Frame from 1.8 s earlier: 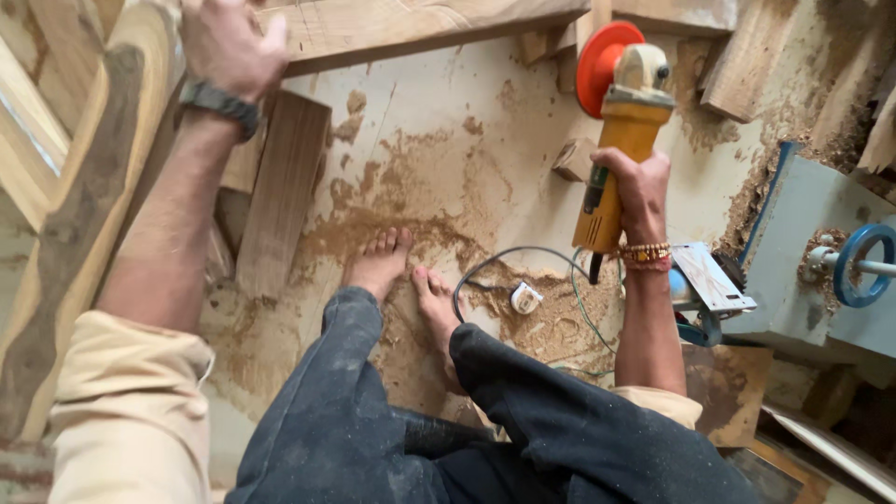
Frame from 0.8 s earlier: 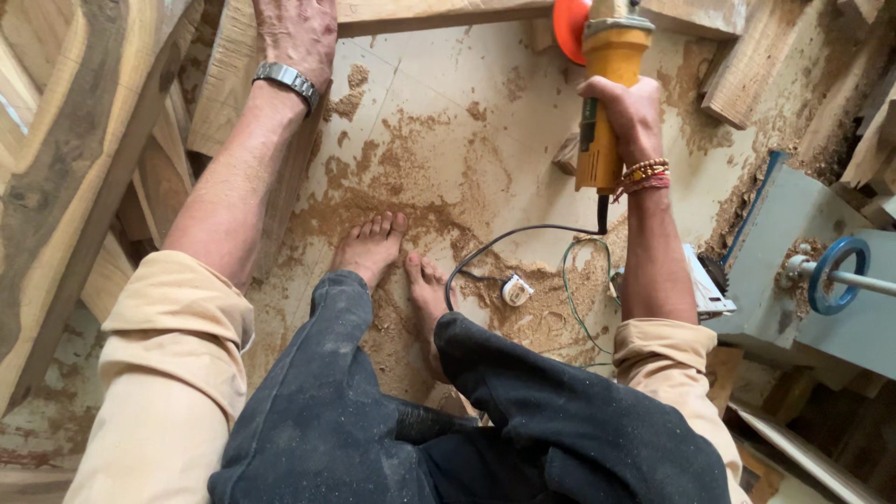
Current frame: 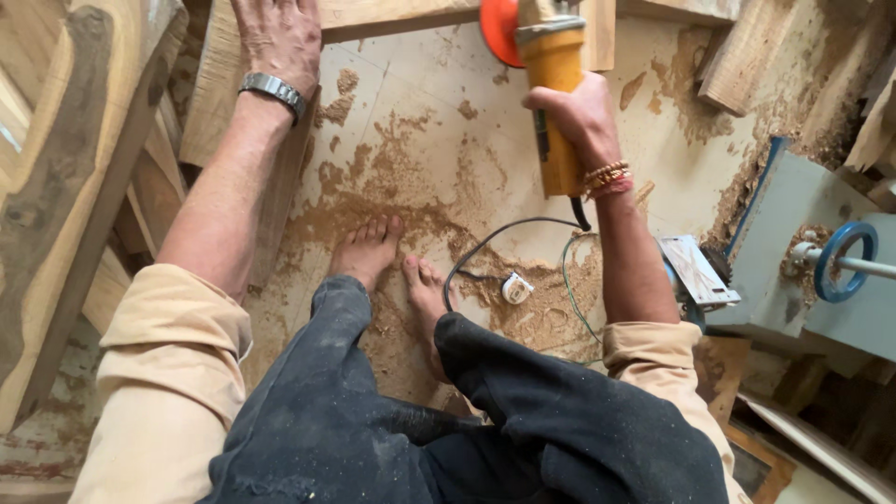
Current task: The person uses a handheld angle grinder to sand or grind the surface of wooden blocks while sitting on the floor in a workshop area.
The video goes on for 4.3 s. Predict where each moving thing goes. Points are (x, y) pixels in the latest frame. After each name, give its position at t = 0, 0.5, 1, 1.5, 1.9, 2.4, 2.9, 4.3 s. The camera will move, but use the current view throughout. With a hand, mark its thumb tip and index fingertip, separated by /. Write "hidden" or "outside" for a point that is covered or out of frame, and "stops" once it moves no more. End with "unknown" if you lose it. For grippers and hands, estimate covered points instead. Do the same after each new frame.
yellow angle grinder with red disc: (553, 70) (633, 56) (516, 37) (505, 53) (570, 46) (611, 40) (446, 38) (622, 55)
long squared wooden block: (434, 13) (431, 6) (419, 8) (406, 10) (410, 11) (402, 12) (394, 13) (379, 16)
right hand: (531, 93)/(544, 90) (610, 69)/(617, 72) (495, 68)/(511, 52) (483, 75)/(502, 63) (548, 69)/(558, 68) (588, 51)/(594, 52) (430, 68)/(451, 52) (611, 42)/(612, 53)

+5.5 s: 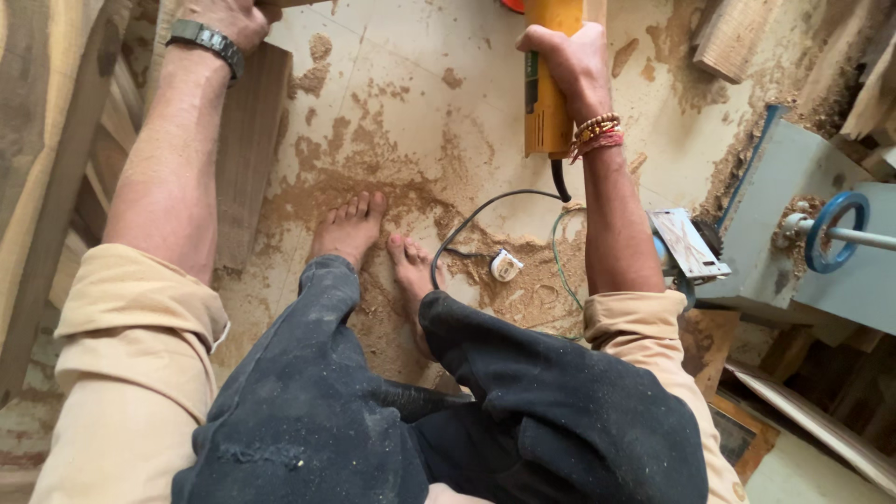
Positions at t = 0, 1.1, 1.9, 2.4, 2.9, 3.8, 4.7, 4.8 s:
yellow angle grinder with red disc: (552, 28) (512, 45) (587, 34) (565, 29) (590, 25) (590, 28) (619, 57) (585, 53)
long squared wooden block: (291, 3) (315, 1) (340, 1) outside outside outside outside outside
left hand: (249, 11)/(249, 13) (248, 13)/(243, 1) (255, 14)/outside (261, 11)/outside (250, 16)/outside (260, 13)/outside stops
right hand: (527, 42)/(536, 49) (493, 66)/(509, 62) (568, 27)/(572, 37) (539, 43)/(550, 51) (570, 14)/(575, 28) (571, 23)/(575, 38) (587, 65)/(592, 67) (562, 70)/(572, 67)

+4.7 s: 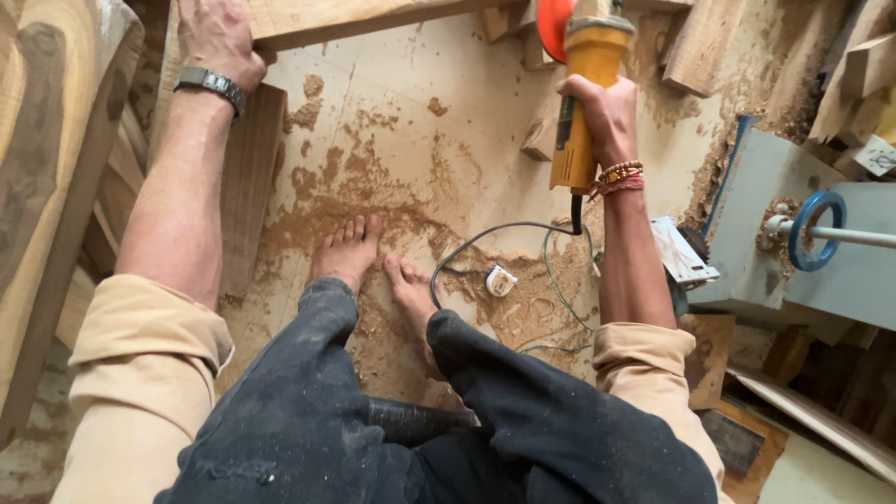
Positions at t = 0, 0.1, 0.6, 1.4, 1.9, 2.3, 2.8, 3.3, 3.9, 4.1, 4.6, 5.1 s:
yellow angle grinder with red disc: (591, 73) (557, 71) (520, 64) (550, 51) (503, 55) (597, 34) (480, 38) (546, 24) (585, 52) (519, 65) (585, 58) (654, 117)
long squared wooden block: (378, 15) (368, 17) (380, 12) (378, 11) (371, 14) (380, 9) (373, 12) (368, 12) (351, 15) (364, 17) (353, 20) (394, 31)
left hand: (249, 51)/(229, 12) (248, 51)/(229, 8) (250, 52)/outside (237, 50)/(235, 2) (241, 50)/(233, 10) (243, 47)/(241, 2) (246, 51)/outside (235, 51)/(232, 3) (242, 45)/(232, 17) (245, 49)/outside (245, 52)/(237, 7) (290, 90)/(241, 27)
right hand: (560, 82)/(566, 83) (536, 89)/(546, 85) (496, 88)/(512, 81) (528, 75)/(543, 66) (482, 75)/(498, 67) (574, 48)/(582, 50) (459, 64)/(478, 54) (524, 34)/(533, 35) (563, 64)/(576, 60) (500, 88)/(518, 76) (564, 73)/(572, 73) (629, 122)/(636, 119)

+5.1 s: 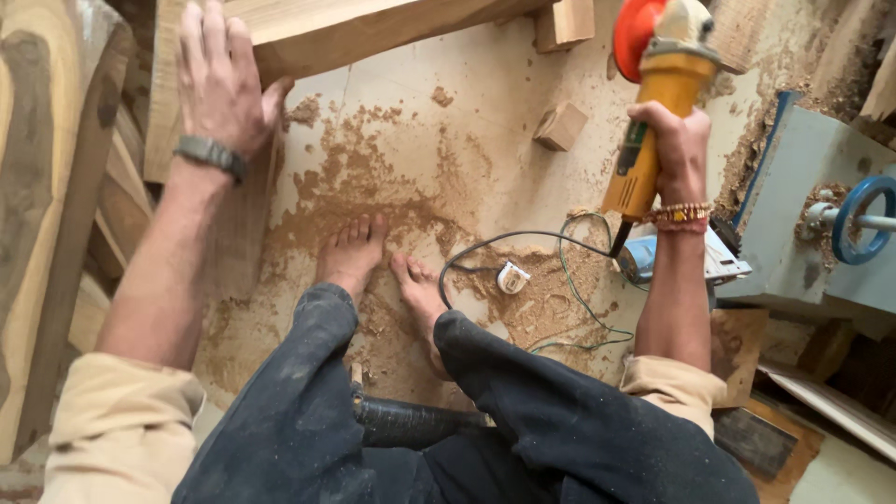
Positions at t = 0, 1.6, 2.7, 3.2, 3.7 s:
yellow angle grinder with red disc: (662, 104) (661, 155) (544, 63) (499, 44) (537, 28)
long squared wooden block: (385, 25) (522, 70) (366, 4) (356, 11) (346, 18)
left hand: (282, 92)/(227, 31) (462, 132)/(521, 138) (278, 57)/(252, 18) unknown
right hand: (635, 110)/(643, 106) (639, 159)/(639, 161) (521, 83)/(530, 73) (476, 63)/(490, 53) (514, 43)/(525, 40)

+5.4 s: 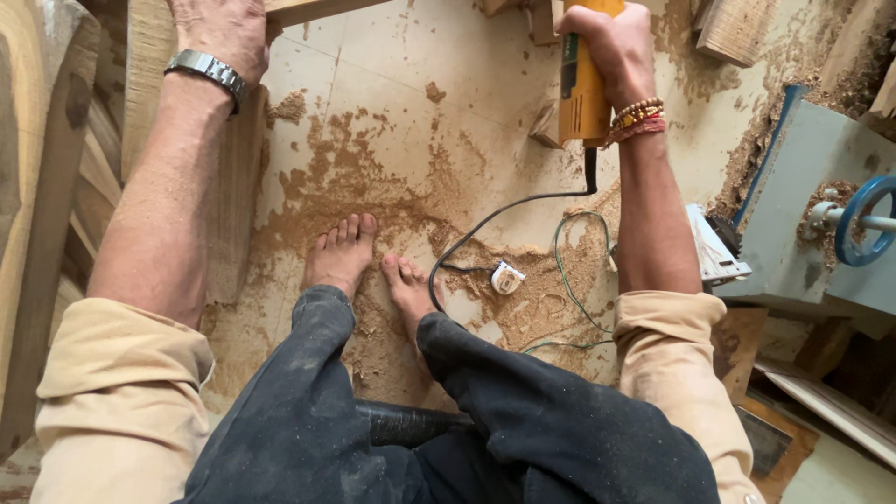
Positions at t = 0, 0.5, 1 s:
yellow angle grinder with red disc: (587, 31) (574, 23) (544, 22)
left hand: (253, 26)/outside (257, 34)/(265, 12) (256, 29)/(267, 15)
right hand: (570, 23)/(576, 29) (559, 9)/(566, 13) (523, 9)/(531, 11)

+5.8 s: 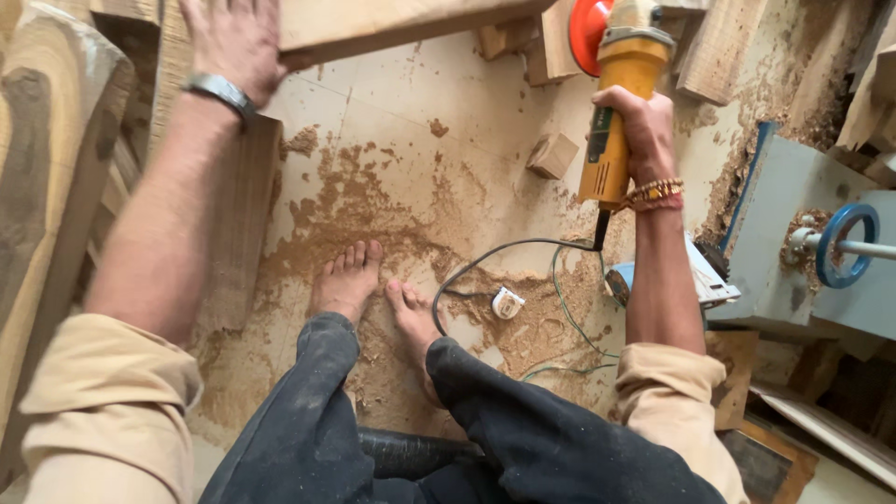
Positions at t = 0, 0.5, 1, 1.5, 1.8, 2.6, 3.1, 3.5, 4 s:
yellow angle grinder with red disc: (624, 90) (626, 127) (533, 84) (534, 46) (591, 41) (662, 196) (664, 210) (642, 223) (638, 227)
long squared wooden block: hidden hidden (405, 5) (423, 6) (415, 8) (419, 60) (482, 150) (533, 145) (458, 150)
right hand: (601, 96)/(608, 97) (605, 136)/(605, 135) (505, 107)/(522, 94) (508, 62)/(520, 60) (572, 49)/(578, 53) (647, 197)/(642, 194) (647, 214)/(642, 205) (625, 229)/(623, 222) (619, 233)/(620, 225)

